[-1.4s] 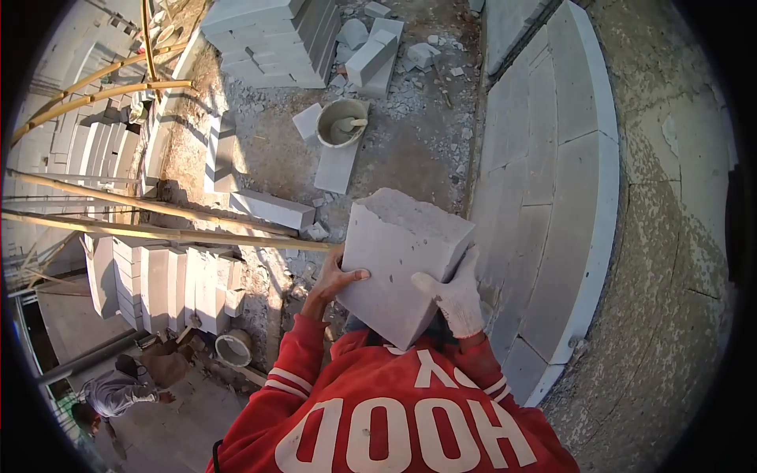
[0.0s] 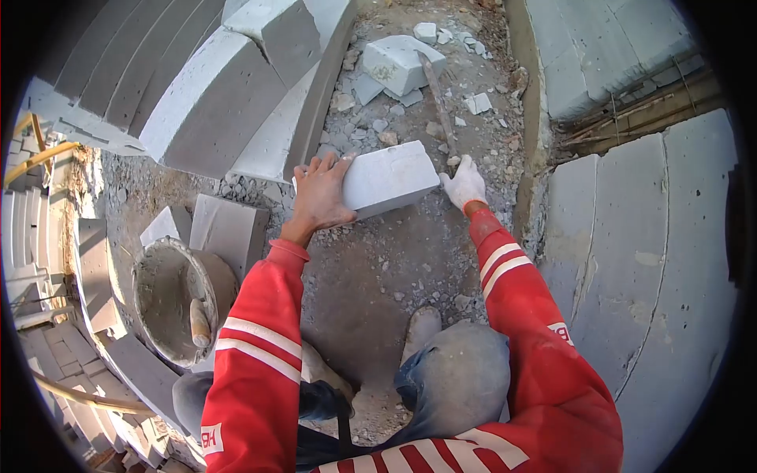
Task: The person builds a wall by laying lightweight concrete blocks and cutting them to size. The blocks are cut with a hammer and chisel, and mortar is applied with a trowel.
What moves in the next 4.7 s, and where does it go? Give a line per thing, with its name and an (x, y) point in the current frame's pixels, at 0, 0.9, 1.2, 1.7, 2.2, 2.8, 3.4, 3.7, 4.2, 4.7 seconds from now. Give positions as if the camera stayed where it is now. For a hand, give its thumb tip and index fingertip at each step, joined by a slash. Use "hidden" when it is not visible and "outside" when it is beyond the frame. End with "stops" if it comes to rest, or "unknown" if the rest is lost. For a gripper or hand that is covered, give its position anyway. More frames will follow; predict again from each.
long rusty machete: (440, 109) (680, 285) (453, 217) (458, 206) (470, 209) (449, 216) (469, 193) (584, 196) (527, 184) (514, 182)
left hand: (346, 217)/(351, 156) (378, 210)/(361, 152) (375, 207)/(361, 152) stops
right hand: (444, 177)/(464, 162) (597, 294)/(615, 246) (449, 250)/(452, 252) (441, 242)/(446, 243) (450, 239)/(450, 239) (427, 251)/(435, 247) (441, 234)/(442, 242) (500, 218)/(490, 222) (474, 227)/(471, 228) (463, 234)/(461, 237)

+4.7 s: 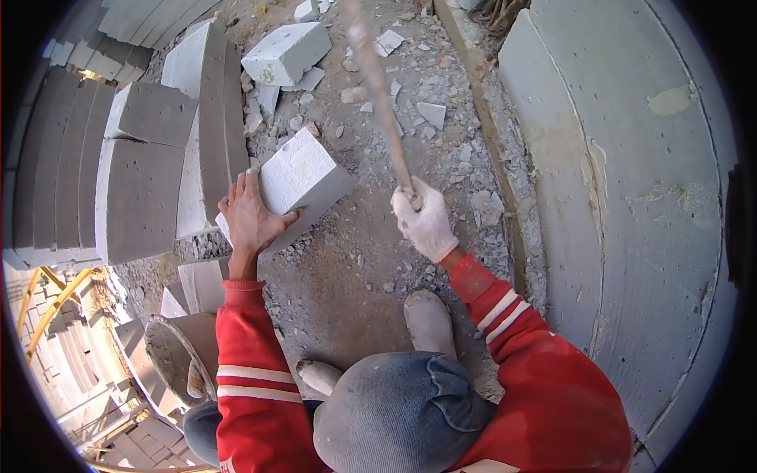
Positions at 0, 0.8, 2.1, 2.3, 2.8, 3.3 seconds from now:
long rusty machete: (381, 101) (383, 93) (357, 179) (392, 80) (406, 79) (408, 87)
right hand: (398, 195)/(402, 198) (398, 177)/(405, 193) (389, 231)/(399, 236) (398, 182)/(400, 184) (396, 190)/(402, 196) (400, 199)/(401, 201)

